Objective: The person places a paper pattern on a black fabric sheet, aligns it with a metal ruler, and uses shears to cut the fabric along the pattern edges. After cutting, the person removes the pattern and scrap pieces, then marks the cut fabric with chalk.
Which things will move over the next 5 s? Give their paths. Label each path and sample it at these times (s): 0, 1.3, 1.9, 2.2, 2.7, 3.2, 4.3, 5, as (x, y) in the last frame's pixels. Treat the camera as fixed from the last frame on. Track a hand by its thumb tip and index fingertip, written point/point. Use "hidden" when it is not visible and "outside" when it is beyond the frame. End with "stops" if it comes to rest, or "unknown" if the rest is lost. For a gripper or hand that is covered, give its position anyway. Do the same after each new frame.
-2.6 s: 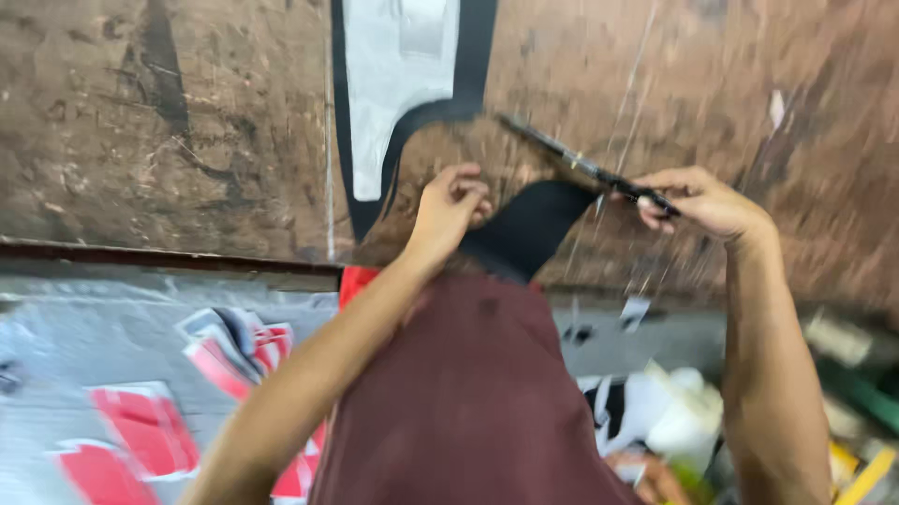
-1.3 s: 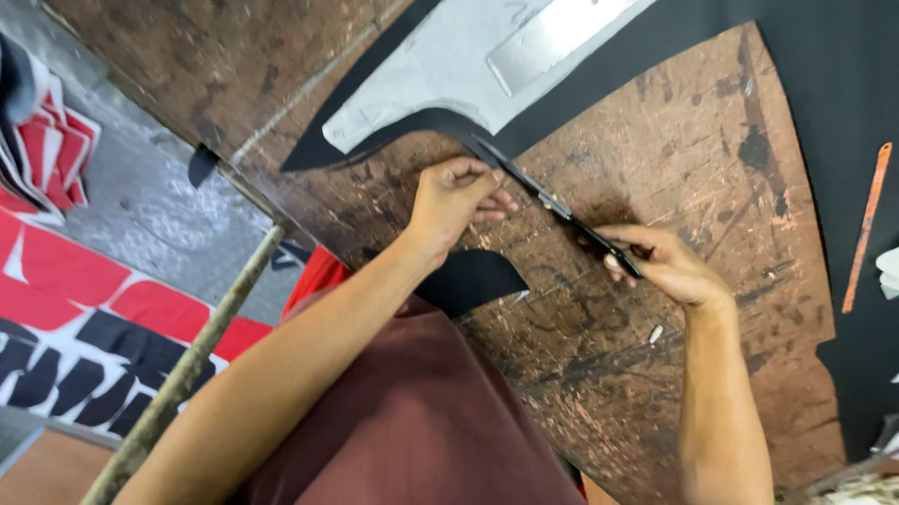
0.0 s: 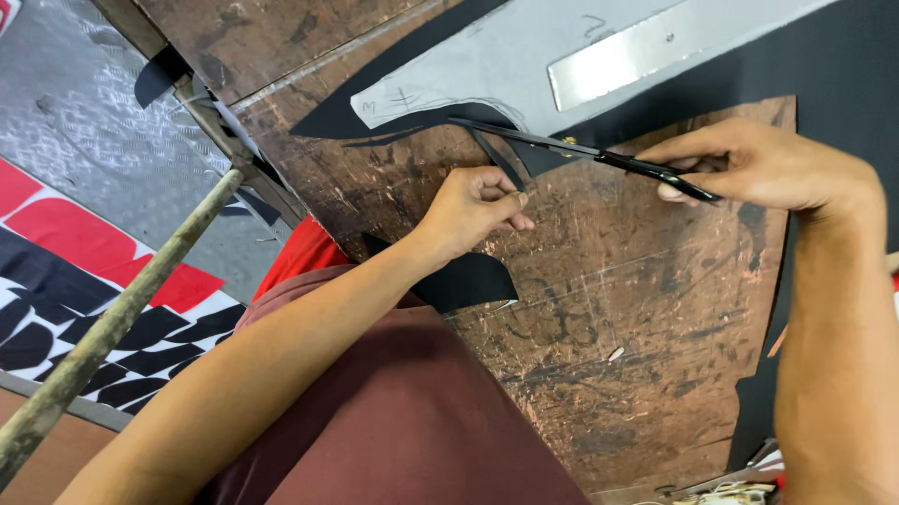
black tailor's shears: (576, 149) (565, 284) (591, 266) (585, 264) (588, 245) (484, 240) (431, 204) (445, 196)
curved black fabric scrap: (461, 282) (466, 285) (394, 224) (389, 216) (194, 133) hidden hidden hidden
short thin black fabric trimming: (494, 157) (441, 184) hidden hidden hidden hidden hidden hidden
left hand: (523, 197)/(520, 205) (413, 282)/(441, 272) (229, 202)/(235, 185) (361, 263)/(396, 223) (159, 148)/(168, 123) (512, 85)/(570, 72) (499, 109)/(569, 97) (496, 114)/(590, 84)
right hand: (667, 189)/(646, 158) (588, 346)/(580, 323) (553, 302)/(564, 288) (547, 297)/(568, 290) (534, 283)/(554, 279) (438, 276)/(437, 256) (372, 249)/(381, 223) (385, 235)/(395, 214)

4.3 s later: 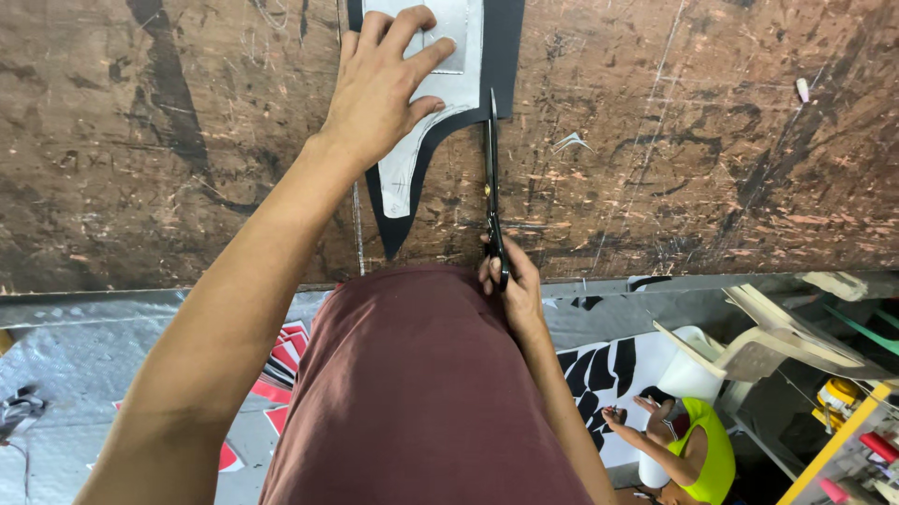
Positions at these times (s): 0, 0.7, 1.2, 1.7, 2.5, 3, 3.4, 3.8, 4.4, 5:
black tailor's shears: (492, 192) (492, 179) (493, 154) (494, 135) (500, 91) (501, 65) (503, 40) (504, 15) outside outside
left hand: (438, 108)/(450, 47) (440, 112)/(447, 26) (437, 115)/(444, 17) (436, 116)/(445, 16) (438, 119)/(445, 16) (439, 116)/(445, 19) (439, 118)/(444, 24) (439, 116)/(444, 29) (442, 84)/(445, 21) outside
right hand: (492, 258)/(484, 238) (488, 243)/(483, 224) (486, 229)/(484, 206) (486, 209)/(484, 189) (489, 171)/(486, 154) (493, 147)/(488, 133) (494, 127)/(488, 113) (496, 103)/(488, 93) (499, 77)/(489, 68) (494, 60)/(488, 54)

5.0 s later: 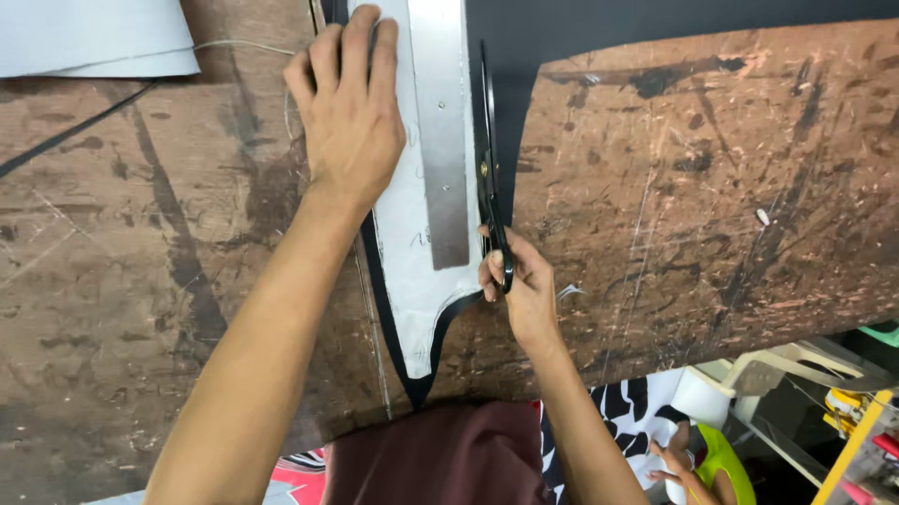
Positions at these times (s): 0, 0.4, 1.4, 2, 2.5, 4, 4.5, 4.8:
black tailor's shears: (490, 170) (490, 153) (488, 87) (587, 13) outside outside outside outside
large black fabric sheet: (660, 17) (660, 17) (660, 17) outside outside outside outside outside
right hand: (491, 248)/(482, 228) (494, 233)/(482, 214) (498, 179)/(481, 164) (667, 75)/(634, 59) outside outside outside outside

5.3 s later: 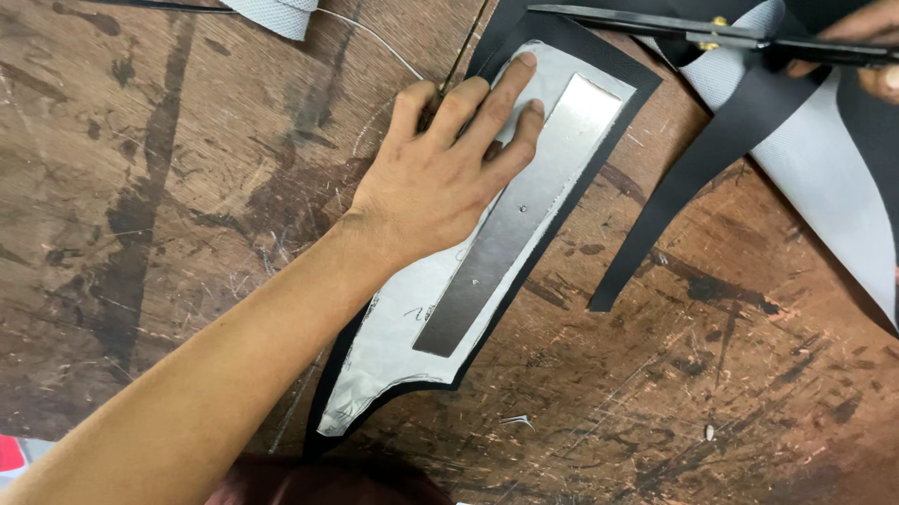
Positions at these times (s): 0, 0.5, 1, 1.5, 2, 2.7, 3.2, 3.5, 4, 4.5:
black tailor's shears: (716, 34) (711, 6) (680, 18) (799, 197) (509, 261) (632, 92) (604, 273) (589, 382) (621, 415) (619, 436)
flat metal ruler: (518, 215) (518, 215) (518, 215) (518, 215) (518, 215) (518, 215) (518, 215) (518, 215) (518, 215) (495, 219)
large black fabric sheet: (864, 140) (888, 159) (809, 121) stops
long tapered black fabric strip: (155, 6) (155, 6) (155, 6) (155, 6) (155, 6) (155, 6) outside outside outside outside
left hand: (476, 156)/(524, 111) (474, 160)/(527, 110) (470, 163)/(524, 112) (470, 129)/(515, 71) (467, 22)/(469, 11) (462, 30)/(465, 25) (166, 297)/(191, 246) (197, 361)/(201, 330) (365, 374)/(332, 330) (358, 365)/(304, 345)
right hand: (804, 106)/(743, 76) (802, 71)/(735, 43) (789, 62)/(735, 40) (816, 277)/(756, 253) (533, 341)/(487, 312) (684, 176)/(641, 171) (639, 354)/(616, 317) (560, 432)/(565, 408) (573, 414)/(603, 402) (585, 110)/(652, 13)

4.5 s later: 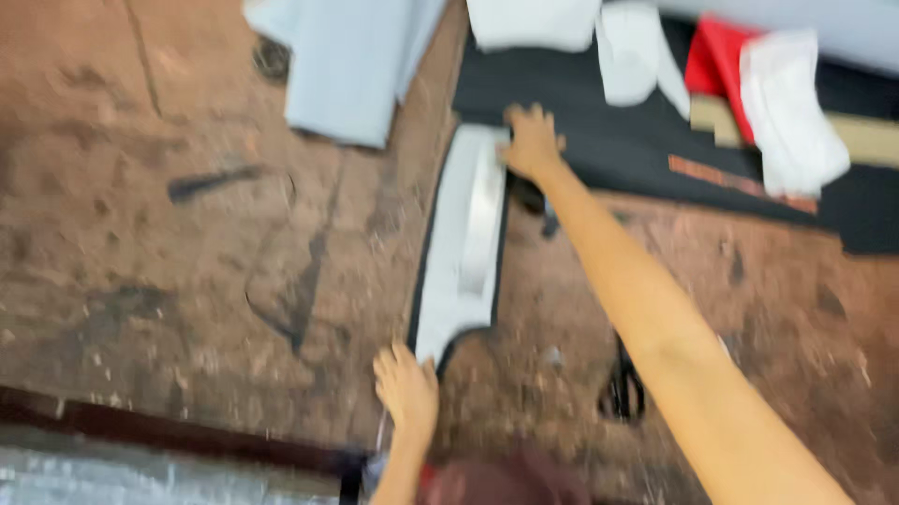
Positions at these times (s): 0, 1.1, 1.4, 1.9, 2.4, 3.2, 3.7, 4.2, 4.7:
black tailor's shears: (621, 368) (621, 368) (621, 368) (621, 368) (641, 369) outside outside outside (547, 502)
white paper pattern: (452, 241) (417, 278) (437, 325) (434, 357) (426, 346) stops
flat metal ruler: (480, 222) (447, 265) (459, 327) (470, 383) stops
black fabric panel with pointed tip: (500, 245) (454, 302) (449, 365) (431, 398) (412, 393) stops
left hand: (430, 349)/(394, 336) (336, 372)/(318, 344) (316, 351)/(308, 327) (363, 294)/(384, 278) (558, 442)/(575, 402) (545, 435)/(569, 399) stops
right hand: (495, 155)/(503, 118) (508, 211)/(519, 186) (542, 330)/(569, 311) (601, 448)/(626, 447) (618, 409)/(645, 395) outside outside outside outside

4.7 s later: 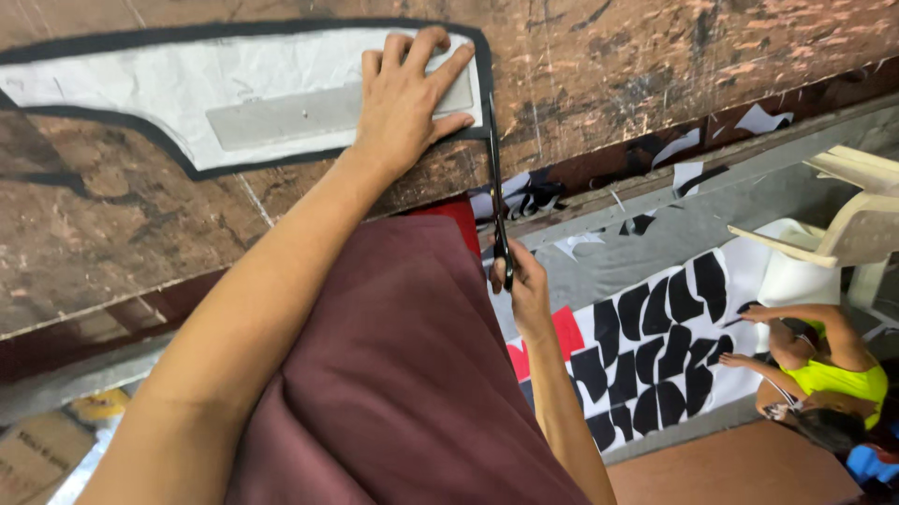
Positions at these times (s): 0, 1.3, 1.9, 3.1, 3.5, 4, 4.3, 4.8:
black tailor's shears: (497, 196) (498, 149) (508, 146) (592, 110) (553, 117) (536, 127) (535, 126) (552, 115)
narrow black fabric sliver: hidden (494, 95) (495, 87) (529, 20) stops
right hand: (496, 262)/(490, 242) (497, 226)/(493, 207) (508, 217)/(501, 199) (612, 178)/(595, 164) (589, 177)/(574, 161) (567, 188)/(553, 173) (563, 190)/(551, 172) (586, 175)/(572, 157)

